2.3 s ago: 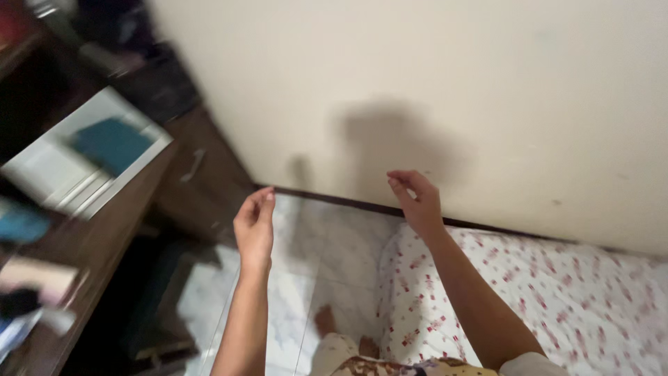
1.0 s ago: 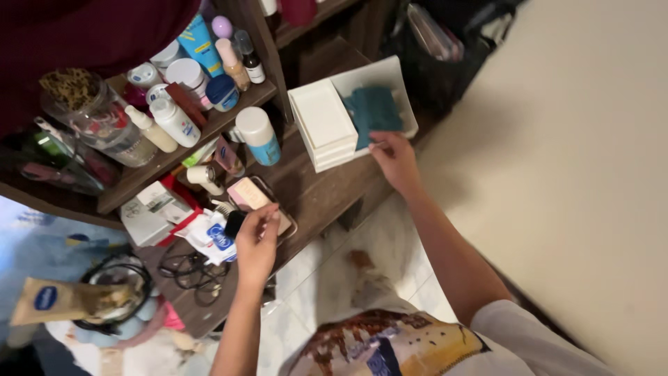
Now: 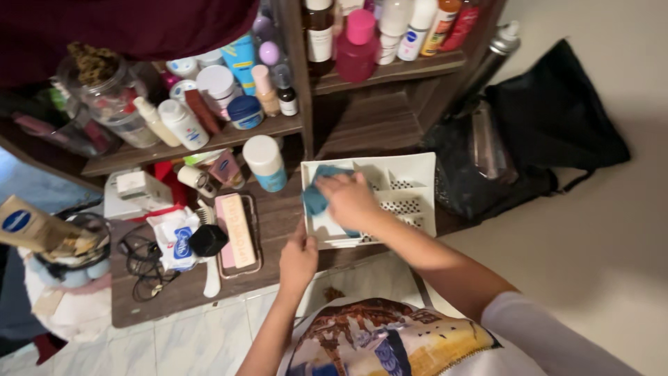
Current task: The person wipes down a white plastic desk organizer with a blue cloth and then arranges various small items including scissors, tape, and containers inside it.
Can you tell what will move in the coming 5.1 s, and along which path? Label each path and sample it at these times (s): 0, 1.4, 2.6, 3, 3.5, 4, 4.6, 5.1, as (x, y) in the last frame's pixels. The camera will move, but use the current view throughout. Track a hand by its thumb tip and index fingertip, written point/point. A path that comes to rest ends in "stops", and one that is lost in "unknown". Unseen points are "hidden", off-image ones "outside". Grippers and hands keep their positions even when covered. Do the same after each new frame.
white plastic desk organizer: (369, 201) (368, 200) (365, 207) (364, 212) (361, 211) (362, 210) (361, 210) (356, 212)
blue cloth: (328, 192) (341, 187) (330, 201) (335, 197) (337, 215) (355, 215) (350, 204) (334, 242)
left hand: (311, 238)/(303, 217) (307, 237)/(300, 211) (307, 237)/(300, 215) (305, 240)/(297, 219) (297, 237)/(294, 221) (307, 247)/(301, 240) (305, 245)/(299, 239) (280, 257)/(291, 245)
right hand: (335, 207)/(319, 182) (309, 205)/(304, 170) (329, 203)/(305, 179) (316, 193)/(305, 173) (342, 225)/(316, 237) (352, 227)/(343, 233) (348, 234)/(334, 228) (343, 258)/(326, 240)

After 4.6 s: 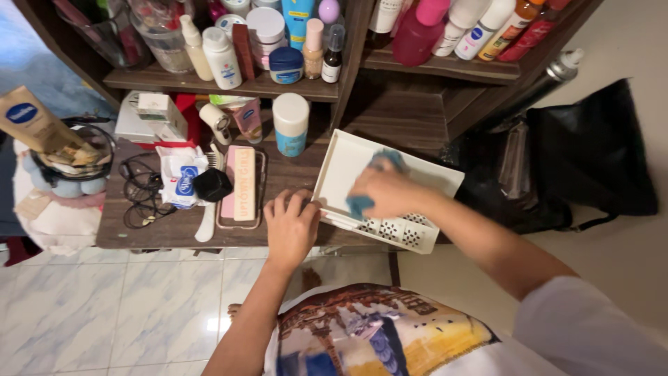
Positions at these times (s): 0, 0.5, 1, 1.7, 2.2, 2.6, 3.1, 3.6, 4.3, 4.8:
blue cloth: (375, 183) (350, 217) (375, 140) (373, 160) (352, 166) (353, 166) (354, 165) (355, 165) (354, 162) (351, 160)
left hand: (321, 212)/(317, 205) (294, 218)/(308, 208) (321, 194)/(316, 173) (329, 178)/(324, 152) (331, 189)/(323, 152) (329, 187)/(325, 151) (332, 188)/(325, 152) (328, 188)/(326, 154) (332, 185)/(323, 151) (331, 180)/(323, 157)
right hand: (366, 212)/(352, 203) (354, 235)/(343, 213) (379, 147)/(375, 118) (375, 154)/(366, 135) (348, 180)/(336, 149) (348, 182)/(335, 152) (348, 181)/(335, 147) (350, 180)/(338, 148) (345, 172)/(332, 145) (339, 174)/(335, 147)

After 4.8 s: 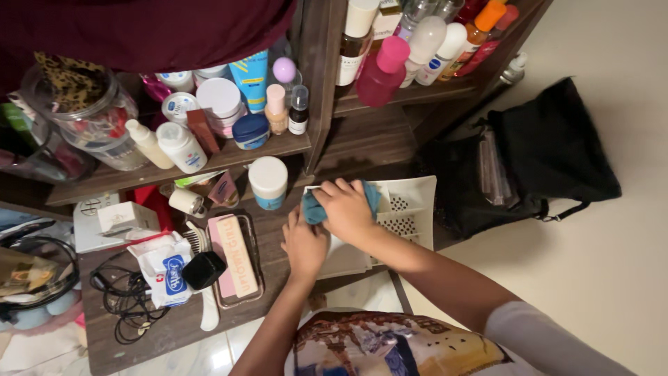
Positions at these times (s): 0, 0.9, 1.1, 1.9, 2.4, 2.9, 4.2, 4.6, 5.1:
white plastic desk organizer: (368, 225) (367, 208) (371, 204) (376, 196) (373, 194) (377, 201) (381, 224) stops
blue cloth: (334, 204) (355, 229) (357, 221) (355, 204) (354, 205) (350, 223) (410, 252) (393, 247) (428, 231)
left hand: (318, 225)/(305, 203) (318, 222)/(298, 194) (320, 213)/(309, 185) (329, 210)/(317, 183) (331, 204)/(312, 180) (326, 211)/(314, 185) (369, 277)/(373, 218) (361, 277)/(370, 220) (378, 277)/(305, 276)
right hand: (325, 219)/(315, 194) (354, 235)/(356, 223) (354, 223)/(358, 214) (343, 205)/(350, 195) (349, 204)/(350, 185) (350, 214)/(350, 195) (388, 265)/(373, 245) (391, 256)/(378, 238) (431, 220)/(430, 211)

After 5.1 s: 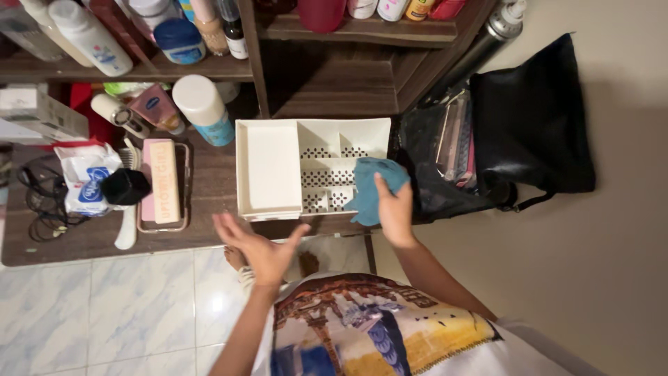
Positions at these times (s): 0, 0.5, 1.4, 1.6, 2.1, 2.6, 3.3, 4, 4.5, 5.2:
white plastic desk organizer: (311, 168) (301, 166) (312, 150) (301, 133) (300, 111) (301, 123) (301, 119) (276, 130) (281, 136) (295, 157)
blue cloth: (375, 189) (365, 207) (336, 226) (349, 229) (334, 228) (314, 195) (333, 190) (462, 161) (386, 192) (379, 194)
left hand: (305, 227)/(219, 212) (285, 202)/(225, 193) (292, 202)/(223, 197) (283, 189)/(209, 189) (284, 175)/(199, 174) (287, 176)/(211, 176) (291, 177)/(209, 174) (255, 190)/(168, 203) (259, 194)/(173, 194) (315, 195)/(309, 181)
right hand: (378, 176)/(381, 168) (367, 194)/(367, 184) (329, 208)/(313, 197) (350, 230)/(343, 205) (321, 231)/(331, 205) (309, 202)/(298, 175) (334, 202)/(333, 184) (486, 131)/(493, 115) (374, 172)/(379, 147) (367, 188)/(378, 168)

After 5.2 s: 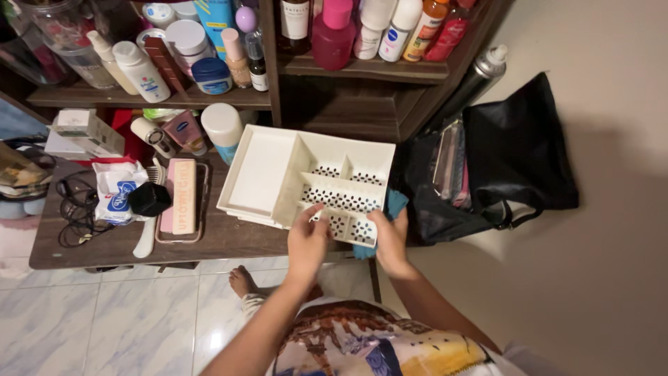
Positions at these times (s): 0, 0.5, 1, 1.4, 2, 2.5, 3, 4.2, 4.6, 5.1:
white plastic desk organizer: (308, 183) (305, 196) (310, 197) (305, 195) stops
blue cloth: (384, 219) (380, 230) (383, 233) (379, 230) (377, 233) (372, 236) (371, 237) (365, 228) stops
left hand: (325, 217)/(320, 204) (316, 199)/(320, 195) (316, 192)/(320, 194) (187, 237)/(189, 234) (311, 220)/(311, 209) (320, 200)/(325, 199) (314, 206)/(320, 208) (309, 207)/(310, 210) (311, 212)/(312, 214) (319, 214)/(321, 214)
right hand: (373, 213)/(384, 195) (368, 226)/(376, 208) (370, 230)/(378, 212) (369, 224)/(375, 207) (362, 224)/(369, 210) (359, 228)/(368, 214) (359, 224)/(369, 212) (351, 206)/(358, 196) stops

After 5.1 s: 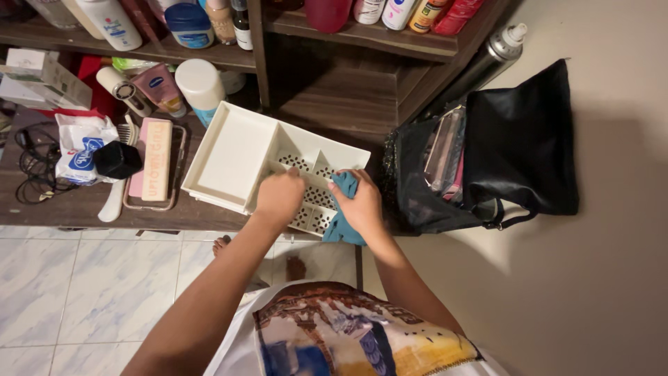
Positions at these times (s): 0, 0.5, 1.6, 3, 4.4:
white plastic desk organizer: (278, 169) (279, 166) (271, 165) (262, 156) (264, 156)
blue cloth: (343, 209) (346, 207) (341, 202) (297, 204) (352, 207)
left hand: (296, 188)/(298, 189) (300, 183)/(300, 186) (227, 172)/(230, 166) (60, 157)/(127, 161) (206, 185)/(208, 179)
right hand: (330, 184)/(339, 175) (330, 183)/(338, 173) (327, 178)/(333, 172) (272, 195)/(273, 183) (345, 179)/(336, 178)

